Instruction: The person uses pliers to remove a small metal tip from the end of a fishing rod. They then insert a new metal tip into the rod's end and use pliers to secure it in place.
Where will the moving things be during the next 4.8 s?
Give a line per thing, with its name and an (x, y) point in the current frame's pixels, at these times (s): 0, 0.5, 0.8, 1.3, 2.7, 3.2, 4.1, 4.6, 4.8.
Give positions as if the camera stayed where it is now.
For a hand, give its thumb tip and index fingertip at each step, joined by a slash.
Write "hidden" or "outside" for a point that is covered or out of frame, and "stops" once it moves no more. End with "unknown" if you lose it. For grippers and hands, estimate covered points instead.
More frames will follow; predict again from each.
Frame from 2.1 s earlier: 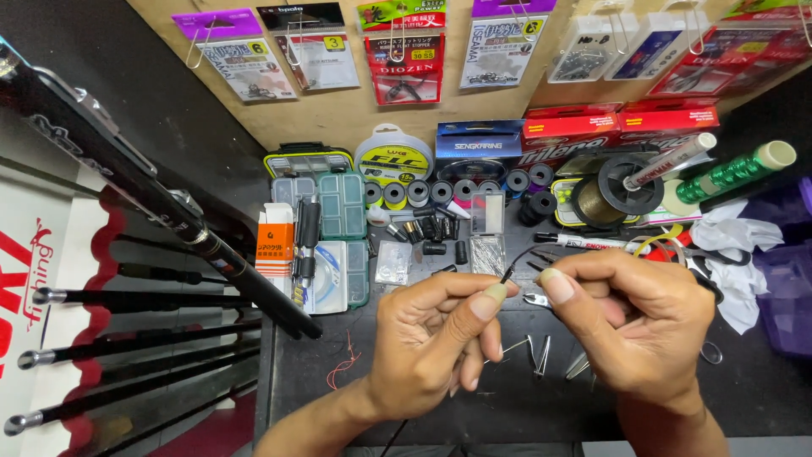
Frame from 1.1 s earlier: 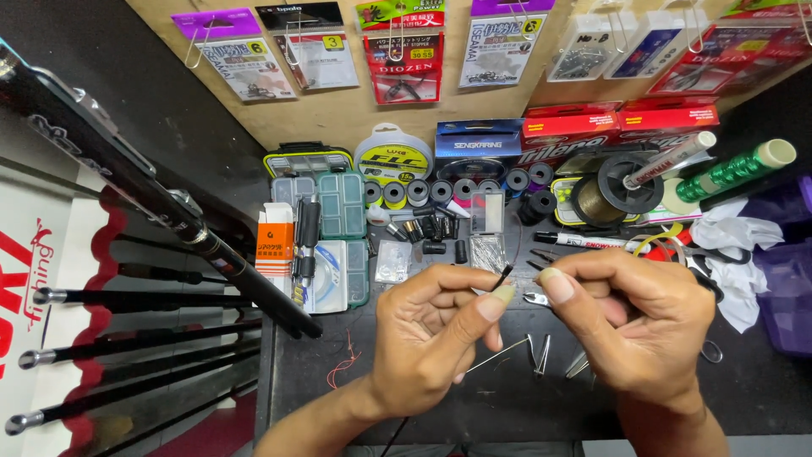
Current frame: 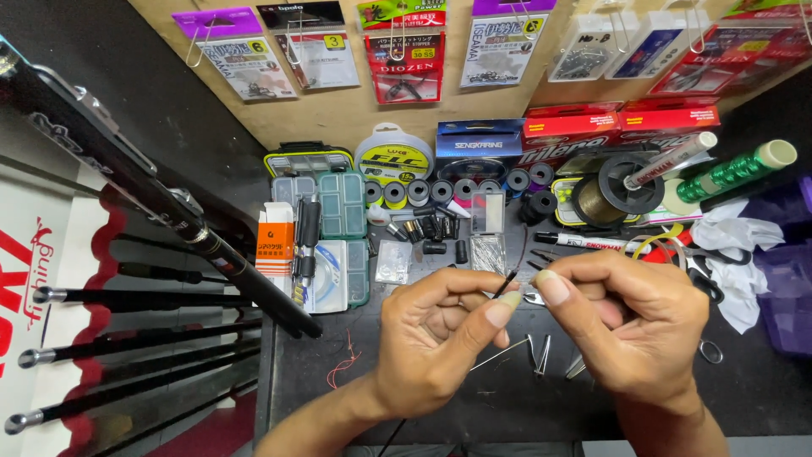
thin black fishing rod tip section: (502, 286) (489, 292) (492, 279) (489, 285) (487, 288) (469, 282) (469, 271) stops
metal nail clipper: (575, 368) (575, 368) (575, 368) (575, 368) (618, 342) (564, 295) (521, 294) (513, 294) (510, 294)
left hand: (505, 313)/(506, 286) (518, 300)/(511, 278) (518, 291)/(512, 282) (512, 299)/(508, 290) (513, 300)/(507, 294) (492, 288)/(492, 279) (485, 278)/(485, 270) stops
right hand: (548, 278)/(547, 282) (536, 281)/(534, 284) (538, 281)/(540, 293) (579, 357)/(599, 346) (610, 359)/(614, 357) (569, 328)/(642, 268) (518, 330)/(575, 285) (516, 329)/(569, 291) (514, 326)/(566, 293)

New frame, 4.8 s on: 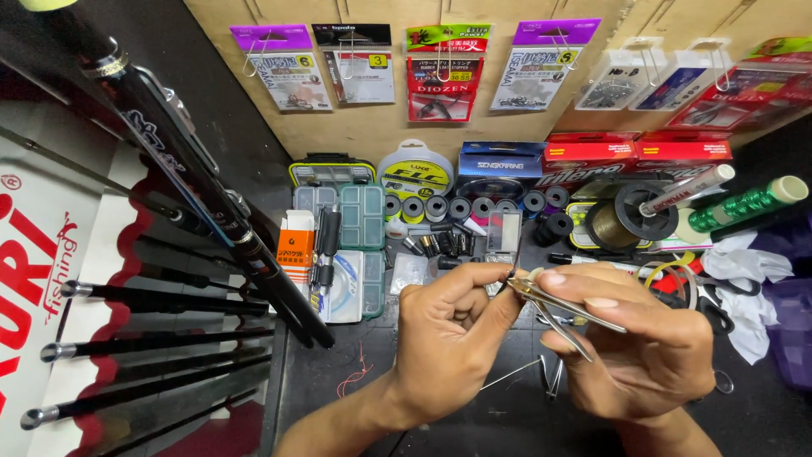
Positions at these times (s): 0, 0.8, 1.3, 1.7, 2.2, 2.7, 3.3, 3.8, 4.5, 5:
thin black fishing rod tip section: (505, 282) (505, 282) (503, 280) (504, 279) (506, 280) (500, 283) (514, 292) (505, 279) (498, 302) (529, 285)
metal nail clipper: (557, 307) (559, 308) (550, 303) (551, 304) (564, 306) (608, 333) (601, 388) stops
left hand: (522, 290)/(521, 282) (525, 289)/(526, 279) (519, 288)/(520, 277) (519, 287)/(519, 277) (523, 287)/(523, 279) (523, 288)/(518, 284) (539, 300)/(537, 297) (531, 290)/(529, 284) (535, 305)/(518, 296) (538, 305)/(538, 294)
right hand: (556, 340)/(613, 309) (555, 343)/(616, 306) (545, 336)/(605, 305) (542, 333)/(596, 307) (559, 331)/(609, 305) (594, 358)/(600, 305) (595, 357)/(579, 303) (559, 296)/(553, 295) (569, 288)/(567, 295) (590, 288)/(584, 295)

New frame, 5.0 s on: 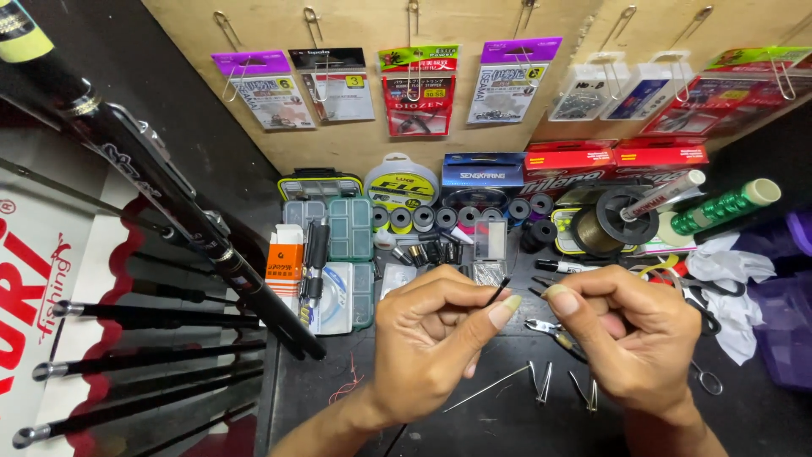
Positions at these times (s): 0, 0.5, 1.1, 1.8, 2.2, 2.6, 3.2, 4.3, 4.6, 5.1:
thin black fishing rod tip section: (496, 293) (510, 288) (501, 281) (511, 288) (513, 297) (505, 299) (513, 279) (483, 295) stops
left hand: (504, 312)/(504, 301) (503, 308)/(521, 297) (510, 300)/(501, 281) (503, 310)/(507, 298) (517, 316)/(514, 292) (511, 303)/(503, 279) (498, 302)/(506, 283) (477, 324)/(468, 305) stops
right hand: (558, 294)/(554, 301) (560, 293)/(556, 301) (571, 298)/(569, 303) (566, 294)/(561, 303) (569, 294)/(565, 302) (571, 299)/(568, 306) (557, 301)/(561, 315) (507, 373)/(502, 363) (484, 370)/(484, 365) (568, 318)/(555, 303)

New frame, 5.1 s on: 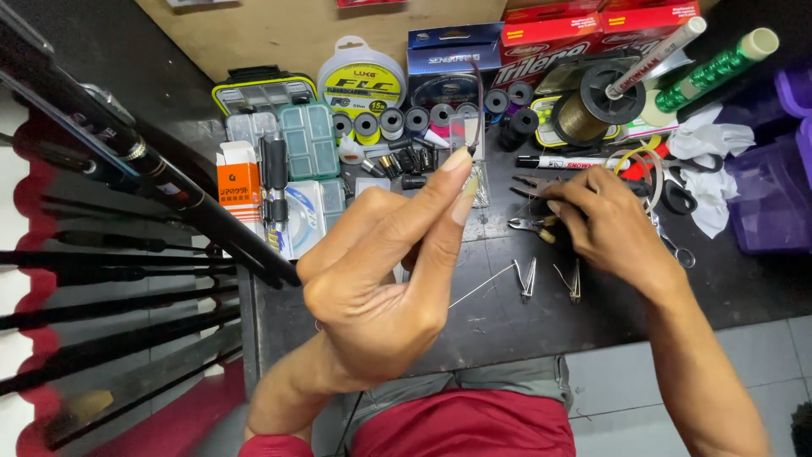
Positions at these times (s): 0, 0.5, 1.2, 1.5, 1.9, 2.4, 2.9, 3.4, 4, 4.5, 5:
thin black fishing rod tip section: (471, 151) (471, 154) (472, 151) (472, 151) (476, 149) (474, 148) (473, 147) (470, 137) (489, 125) (504, 129) (483, 178)
left hand: (462, 195)/(450, 164) (464, 196)/(451, 165) (465, 196)/(454, 164) (466, 194)/(454, 162) (468, 192)/(457, 161) (465, 192)/(454, 161) (464, 190)/(455, 156) (462, 181)/(451, 144) (477, 170)/(476, 128) (503, 174)/(497, 131) (541, 210)/(500, 136)
right hand: (554, 209)/(541, 195) (534, 212)/(535, 210) (582, 261)/(581, 267) (620, 236)/(621, 236) (593, 222)/(599, 205) (543, 242)/(533, 231) (560, 213)/(560, 209) (732, 110)/(726, 112) (549, 138)/(554, 144) (545, 110)/(548, 125) (520, 166)/(512, 174)

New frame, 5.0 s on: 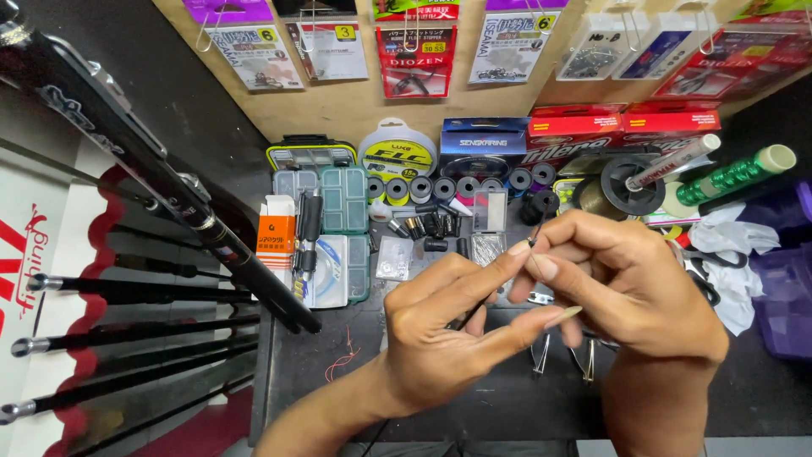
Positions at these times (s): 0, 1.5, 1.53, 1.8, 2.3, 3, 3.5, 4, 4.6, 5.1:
thin black fishing rod tip section: (501, 279) (541, 245) (542, 245) (550, 251) (551, 251) (547, 251) (531, 238) (517, 238) stops
left hand: (553, 312)/(518, 249) (522, 278)/(533, 250) (522, 278)/(534, 251) (525, 280)/(543, 257) (523, 282)/(545, 260) (519, 281)/(541, 261) (512, 273)/(522, 244) (501, 274)/(506, 241) (504, 272)/(509, 241) (505, 278)/(514, 248)
right hand: (536, 268)/(529, 272) (585, 243)/(603, 235) (583, 242)/(602, 232) (566, 226)/(581, 221) (560, 221)/(566, 223) (563, 214)/(566, 221) (595, 224)/(600, 229) (541, 301)/(510, 261) (562, 271)/(550, 272) (559, 264)/(549, 268)

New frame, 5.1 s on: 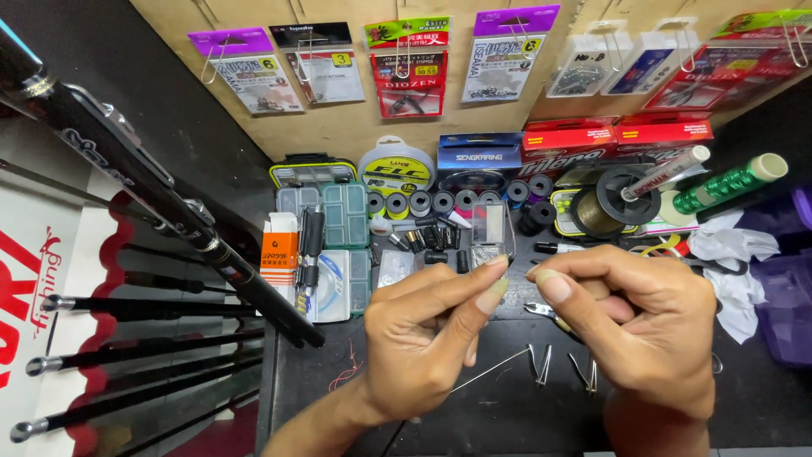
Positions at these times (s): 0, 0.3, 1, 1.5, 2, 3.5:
thin black fishing rod tip section: (509, 259) (510, 267) (513, 275) (516, 279) (508, 285) (512, 285)
left hand: (495, 293)/(502, 264) (496, 297)/(507, 267) (497, 304)/(511, 271) (499, 307)/(504, 262) (509, 312)/(501, 295) (512, 313)/(517, 284)
right hand: (547, 278)/(538, 282) (543, 292)/(534, 276) (548, 285)/(533, 265) (550, 285)/(529, 265) (549, 288)/(524, 260) (550, 287)/(520, 258)

